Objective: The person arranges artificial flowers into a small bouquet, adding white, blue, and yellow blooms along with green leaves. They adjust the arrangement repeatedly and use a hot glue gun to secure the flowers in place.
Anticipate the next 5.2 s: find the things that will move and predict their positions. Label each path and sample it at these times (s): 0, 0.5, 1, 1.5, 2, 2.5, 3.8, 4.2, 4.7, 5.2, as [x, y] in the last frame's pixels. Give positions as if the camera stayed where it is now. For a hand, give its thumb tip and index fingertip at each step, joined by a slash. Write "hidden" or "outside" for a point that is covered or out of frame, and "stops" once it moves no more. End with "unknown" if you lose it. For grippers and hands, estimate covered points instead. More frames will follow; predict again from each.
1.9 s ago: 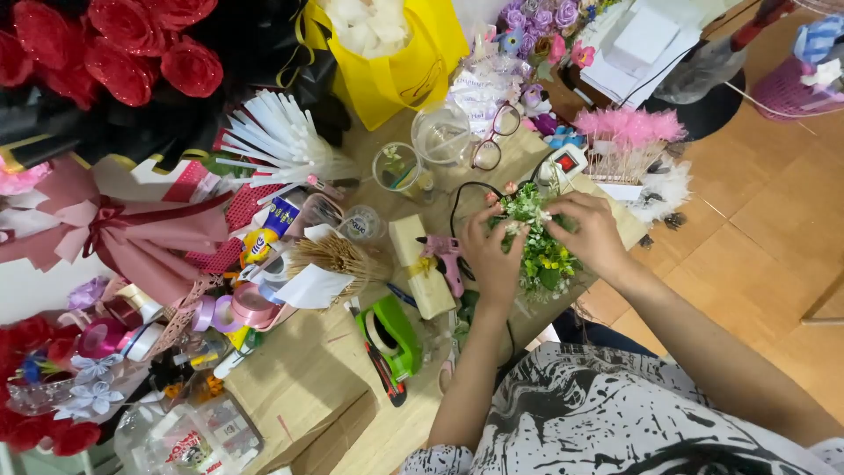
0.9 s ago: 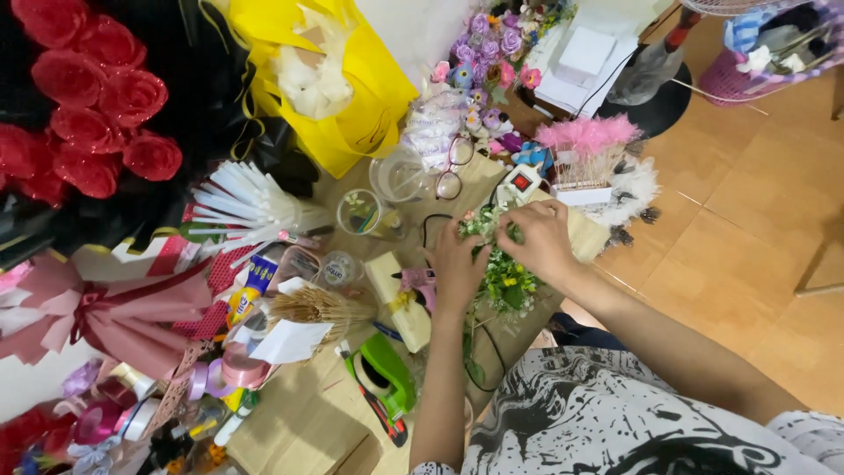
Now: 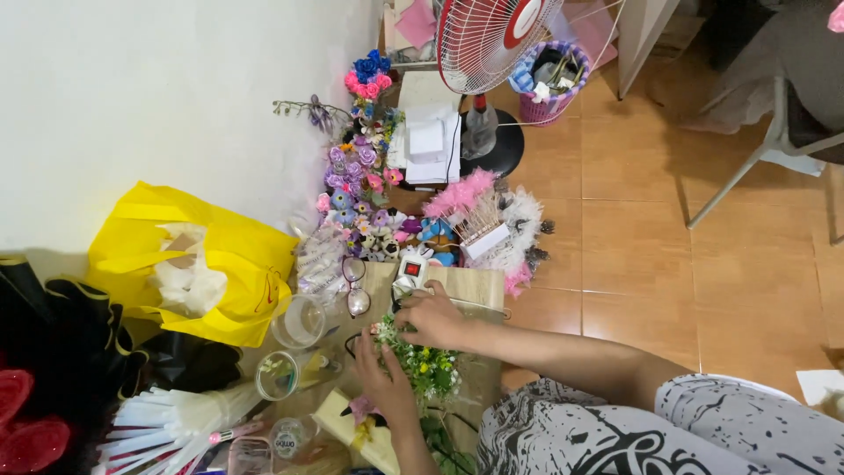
left hand: [384, 348]/[366, 330] [400, 346]/[369, 328] [437, 377]/[432, 366] [425, 379]/[417, 369] [422, 384]/[414, 374] [425, 390]/[427, 375] [447, 365]/[422, 350] [452, 359]/[422, 350] stops
right hand: [395, 342]/[399, 333] [403, 342]/[403, 330] [438, 352]/[435, 347] [433, 353]/[432, 344] [449, 348]/[439, 329] [456, 350]/[441, 334] [428, 322]/[425, 312] [435, 308]/[430, 304] [440, 312]/[427, 298] [444, 335]/[447, 324]

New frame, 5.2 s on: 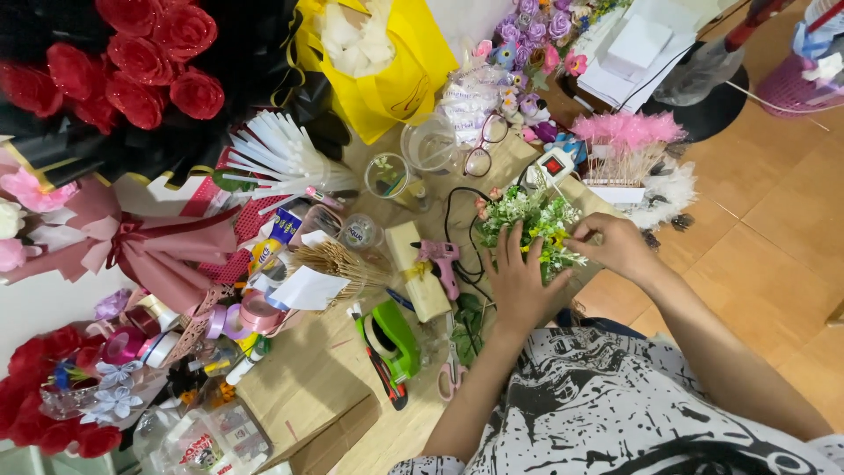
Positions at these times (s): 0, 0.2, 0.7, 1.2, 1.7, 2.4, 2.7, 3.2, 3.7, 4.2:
small white flower sprig with green leaves: hidden hidden [565, 212] [567, 216] [579, 207] [638, 176] [629, 200] [602, 214] [574, 217] [578, 273]
left hand: [575, 268]/[539, 241] [573, 269]/[540, 241] [570, 268]/[538, 245] [571, 269]/[538, 246] [570, 270]/[539, 248] [569, 265]/[543, 241] [558, 254]/[543, 225] [574, 284]/[575, 258] [562, 281]/[560, 267] [542, 303]/[533, 285]
right hand: [566, 246]/[574, 238] [551, 237]/[565, 228] [562, 222]/[567, 215] [564, 232]/[563, 222] [585, 215]/[586, 206] [648, 187]/[668, 175] [635, 213]/[674, 190] [627, 219]/[656, 192] [573, 271]/[562, 252] [557, 292]/[555, 284]

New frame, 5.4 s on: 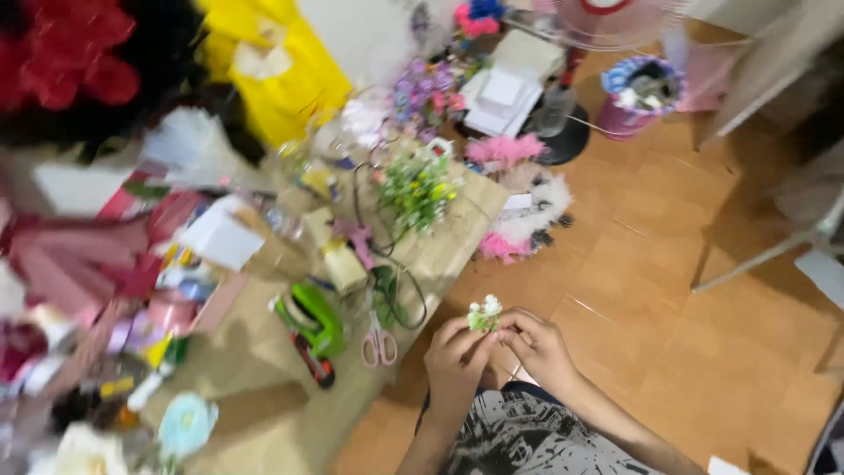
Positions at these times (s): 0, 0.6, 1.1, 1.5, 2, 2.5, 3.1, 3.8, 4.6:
small white flower sprig with green leaves: [484, 315] [375, 449] outside outside outside outside outside outside outside
boxed arrangement of white, blue and yellow flowers: [132, 442] [132, 442] [132, 442] [132, 442] [168, 470] [187, 450] [184, 451] [181, 456] [168, 455]
left hand: [494, 335]/[492, 333] [336, 463]/[336, 457] outside outside outside outside/[160, 465] outside/[165, 459] outside/[166, 463] outside/[159, 468]
right hand: [494, 333]/[493, 331] [393, 401]/[379, 402] outside outside outside outside outside outside [238, 459]/[236, 468]

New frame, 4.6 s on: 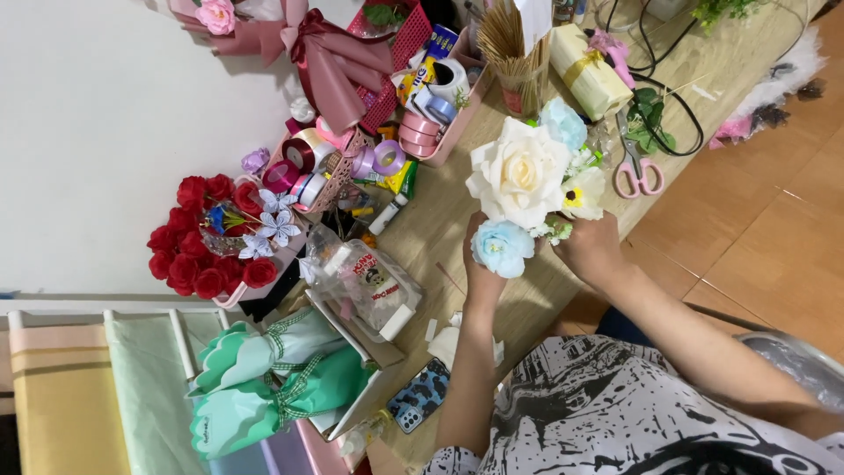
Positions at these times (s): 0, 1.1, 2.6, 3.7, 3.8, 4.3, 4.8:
small white flower sprig with green leaves: [555, 230] [581, 302] [542, 236] [536, 228] [536, 228] [536, 228] [577, 170]
boxed arrangement of white, blue and yellow flowers: [525, 189] [531, 190] [526, 181] [518, 180] [528, 182] [512, 161] [516, 168]
left hand: [530, 241]/[502, 209] [531, 242]/[503, 208] [524, 241]/[490, 210] [523, 242]/[497, 205] [530, 238]/[475, 187] [535, 218]/[491, 198] [543, 235]/[466, 202]
right hand: [559, 223]/[561, 229] [563, 262]/[549, 247] [548, 216]/[543, 227] [554, 228]/[562, 224] [554, 226]/[588, 182] [548, 197]/[548, 170] [542, 207]/[546, 180]

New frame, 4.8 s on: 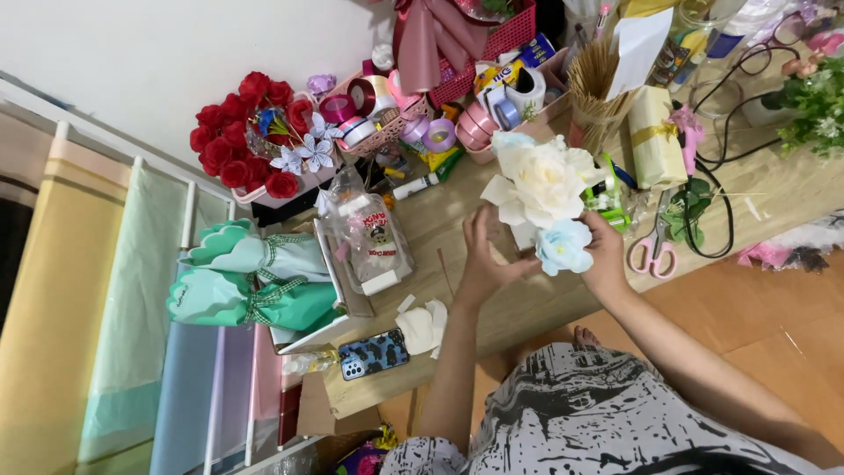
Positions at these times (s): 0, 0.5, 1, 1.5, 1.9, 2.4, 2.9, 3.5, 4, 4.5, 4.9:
small white flower sprig with green leaves: [597, 223] [663, 187] [736, 138] [730, 180] [727, 179] [712, 203] [679, 222] [642, 186] [637, 170] [627, 173] [627, 173]
boxed arrangement of white, blue and yellow flowers: [545, 198] [560, 196] [561, 178] [565, 174] [579, 171] [582, 175] [585, 172] [580, 165] [581, 168] [579, 174] [568, 191]
left hand: [540, 267]/[488, 207] [576, 260]/[526, 213] [583, 251]/[528, 207] [584, 249]/[530, 206] [586, 247]/[531, 209] [584, 248]/[530, 211] [585, 248]/[530, 209] [584, 252]/[530, 211] [584, 253]/[527, 211] [585, 256]/[530, 213] [541, 265]/[520, 196]
right hand: [552, 243]/[567, 220] [616, 222]/[632, 226] [669, 168]/[689, 171] [652, 190]/[674, 186] [651, 193]/[667, 187] [637, 211]/[640, 220] [623, 223]/[639, 215] [601, 206]/[614, 198] [606, 210]/[622, 197] [603, 209]/[621, 192] [590, 227]/[609, 204]

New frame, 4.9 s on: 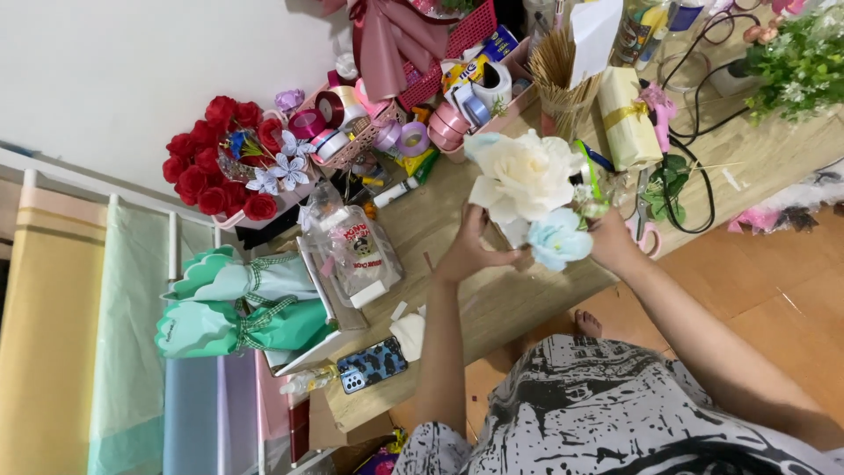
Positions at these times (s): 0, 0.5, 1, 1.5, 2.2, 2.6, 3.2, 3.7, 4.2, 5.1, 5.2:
small white flower sprig with green leaves: [588, 205] [588, 205] [450, 256] [441, 260] [449, 249] [461, 246] [457, 270] [452, 250] [465, 257] stops
boxed arrangement of white, blue and yellow flowers: [530, 191] [508, 213] [458, 224] [449, 228] [442, 229] [435, 229] [395, 241] [395, 241] [395, 241] [454, 226] [451, 225]
left hand: [522, 262]/[494, 194] [456, 234]/[439, 205] [454, 247]/[446, 236] [452, 246]/[437, 240] [460, 235]/[450, 243] [465, 235]/[452, 239] [470, 298]/[392, 276] [464, 258]/[427, 245] [472, 282]/[414, 241] [424, 304]/[378, 243] [444, 293]/[380, 231]
right hand: [566, 219]/[582, 194] [510, 236]/[524, 206] [486, 244]/[495, 208] [480, 258]/[487, 216] [476, 263]/[482, 214] [479, 258]/[485, 204] [547, 245]/[555, 222] [504, 240]/[514, 232] [511, 231]/[515, 230] [487, 252]/[489, 262] [486, 252]/[491, 263]

